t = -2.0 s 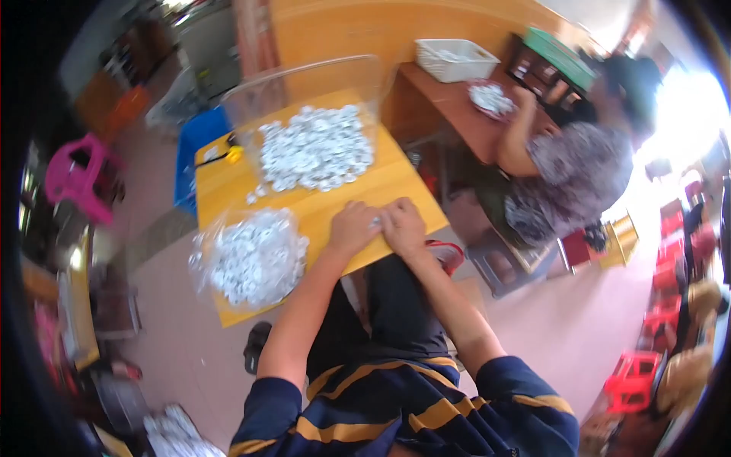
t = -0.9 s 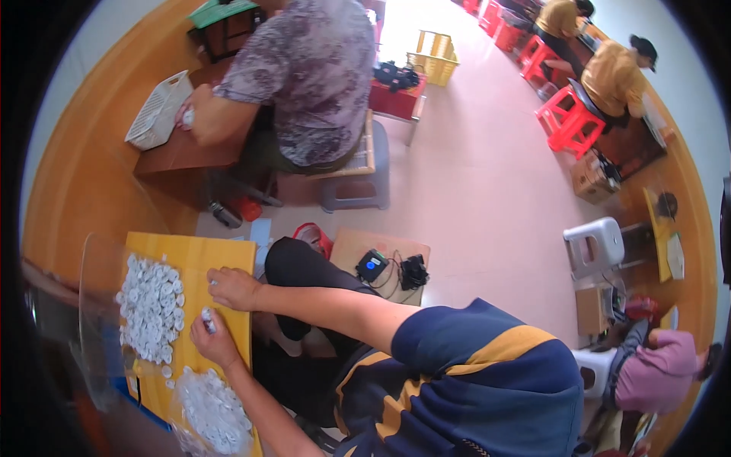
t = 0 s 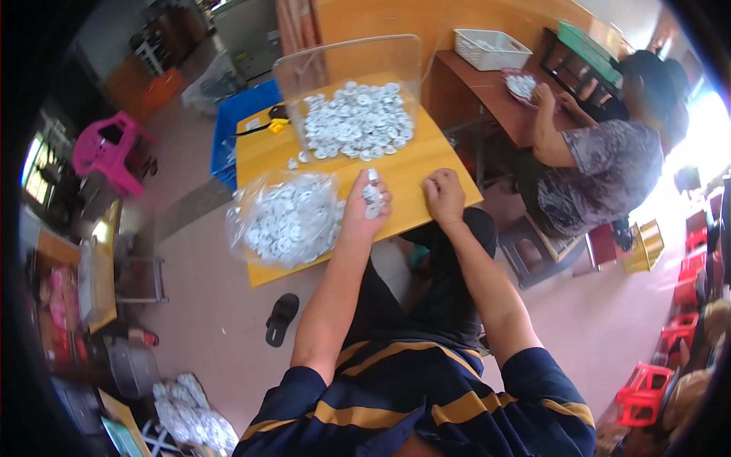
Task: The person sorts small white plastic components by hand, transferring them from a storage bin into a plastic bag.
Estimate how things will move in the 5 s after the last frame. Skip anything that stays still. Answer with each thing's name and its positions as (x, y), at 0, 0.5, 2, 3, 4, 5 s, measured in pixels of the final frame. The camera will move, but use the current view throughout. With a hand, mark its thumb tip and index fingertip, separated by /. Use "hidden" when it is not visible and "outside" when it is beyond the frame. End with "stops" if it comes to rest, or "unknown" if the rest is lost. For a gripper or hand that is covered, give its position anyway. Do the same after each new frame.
clear plastic bag of white components: (286, 219) (286, 219) (276, 233) (289, 228) stops
handful of white plastic components: hidden hidden hidden hidden (360, 168) (393, 174)
left hand: (362, 168)/(374, 178) (366, 175)/(382, 186) (259, 232)/(249, 222) (295, 183)/(295, 173) (355, 194)/(358, 179) (349, 173)/(359, 166)
right hand: (428, 181)/(430, 179) (429, 181)/(432, 180) (289, 224)/(283, 204) (367, 171)/(362, 155) (364, 190)/(360, 175) (383, 164)/(373, 159)

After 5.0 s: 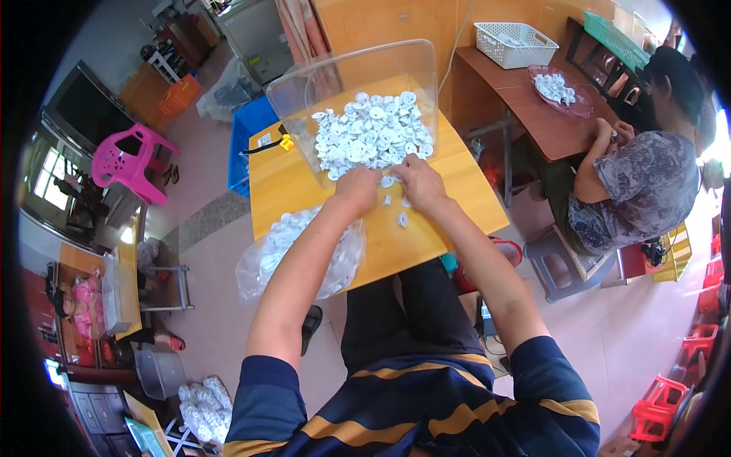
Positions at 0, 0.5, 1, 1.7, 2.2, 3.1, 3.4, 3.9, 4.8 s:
handful of white plastic components: (399, 206) (399, 206) (399, 206) (399, 206) (401, 194) (408, 220) (406, 224) (406, 219) (426, 209)
left hand: (368, 187)/(379, 179) (353, 178)/(361, 171) (355, 182)/(362, 173) (371, 183)/(381, 174) (387, 188)/(393, 175) (421, 228)/(407, 192) (426, 223)/(415, 190) (431, 213)/(422, 193) (453, 199)/(443, 194)
right hand: (404, 178)/(393, 173) (435, 186)/(427, 178) (430, 166)/(421, 154) (418, 167)/(409, 162) (408, 177)/(402, 169) (416, 212)/(413, 190) (421, 210)/(421, 197) (431, 200)/(431, 190) (466, 179)/(451, 177)

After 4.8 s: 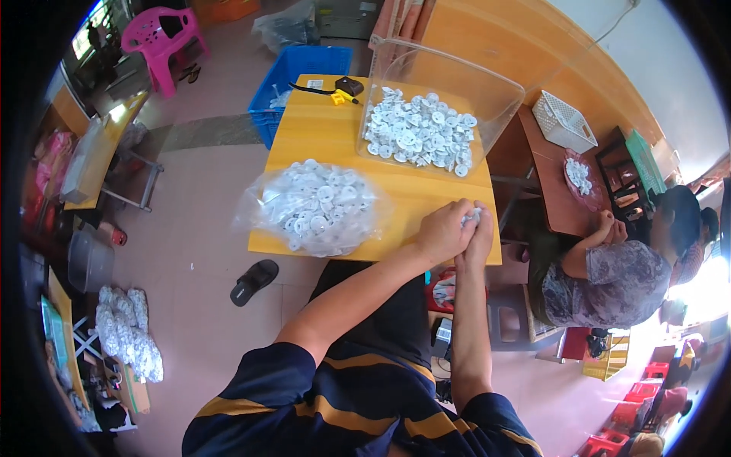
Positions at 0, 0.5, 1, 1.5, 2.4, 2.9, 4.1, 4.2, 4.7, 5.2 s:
handful of white plastic components: (471, 217) (322, 197) hidden hidden hidden hidden hidden hidden hidden hidden
handful of white plastic components: hidden hidden hidden hidden hidden hidden (426, 189) (425, 191) (418, 194) (433, 207)
left hand: (472, 221)/(466, 213) (322, 201)/(319, 200) (305, 195)/(298, 168) (311, 162)/(306, 157) (308, 152)/(305, 145) (390, 160)/(397, 149) (420, 231)/(430, 198) (417, 229)/(423, 195) (416, 224)/(417, 194) (414, 223)/(416, 190)
right hand: (485, 210)/(472, 203) (332, 173)/(320, 180) (312, 204)/(316, 215) (318, 175)/(333, 149) (335, 179)/(337, 161) (448, 194)/(450, 187) (447, 208)/(450, 201) (445, 205)/(450, 195) (421, 198)/(422, 185) (427, 158)/(433, 139)

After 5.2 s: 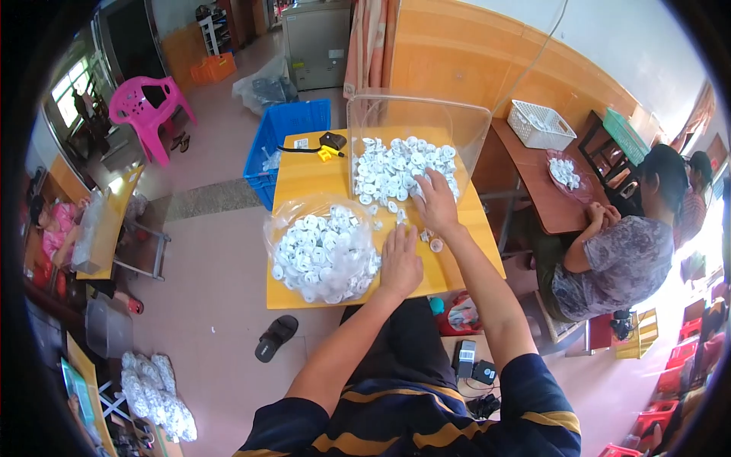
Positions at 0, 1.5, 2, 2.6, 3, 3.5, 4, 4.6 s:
handful of white plastic components: (431, 240) (436, 241) (433, 242) (438, 243) (439, 245) (439, 245) (438, 247) (439, 258)
left hand: (417, 258)/(412, 227) (421, 257)/(417, 230) (416, 258)/(414, 231) (415, 258)/(419, 238) (415, 255)/(421, 242) (417, 260)/(428, 238) stops
right hand: (417, 195)/(419, 177) (455, 222)/(457, 215) (455, 237)/(457, 227) (443, 255)/(445, 242) (460, 250)/(455, 241) (458, 253)/(452, 241) (442, 244)/(443, 232) (454, 247)/(457, 236)

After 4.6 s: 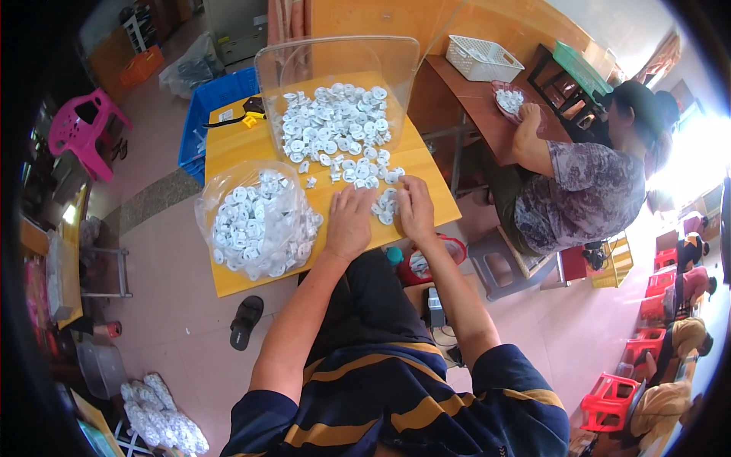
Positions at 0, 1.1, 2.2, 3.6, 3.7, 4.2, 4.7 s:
handful of white plastic components: (385, 206) (387, 207) (381, 205) (380, 212) (379, 208) (366, 192) (238, 186)
left hand: (364, 214)/(373, 190) (354, 207)/(354, 182) (362, 206)/(371, 185) (384, 209)/(379, 203) (384, 206)/(377, 201) (373, 191)/(363, 182) (239, 179)/(234, 180)
right hand: (399, 192)/(401, 179) (396, 173)/(387, 165) (389, 193)/(385, 181) (384, 196)/(384, 194) (386, 191)/(382, 190) (384, 172)/(372, 169) (235, 166)/(232, 170)

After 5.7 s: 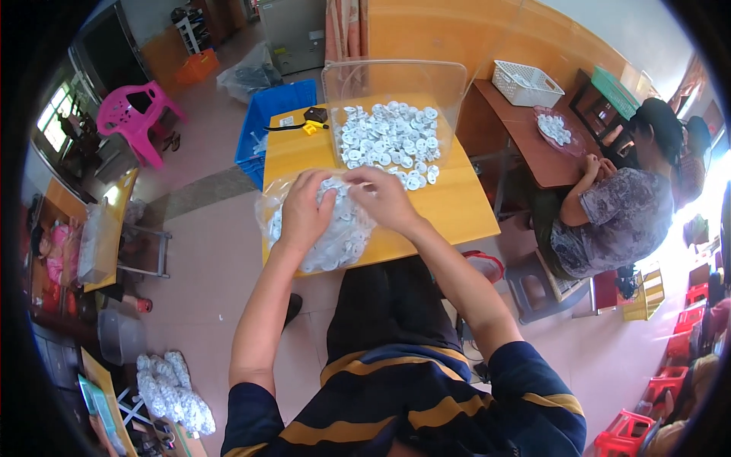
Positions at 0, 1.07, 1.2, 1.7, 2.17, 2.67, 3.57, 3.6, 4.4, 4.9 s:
small bunch of white plastic components: hidden (423, 177) (423, 177) (423, 177) (423, 177) (423, 177) (417, 176) (417, 176) (422, 182) (433, 196)
left hand: (331, 192)/(329, 176) (422, 221)/(420, 203) stops
right hand: (351, 192)/(347, 179) (441, 187)/(436, 168) (431, 188)/(430, 166) (420, 191)/(427, 161) (435, 189)/(440, 157) (435, 192)/(434, 163) (413, 189)/(415, 169) (413, 189)/(415, 169) (419, 192)/(421, 176) (431, 206)/(433, 189)

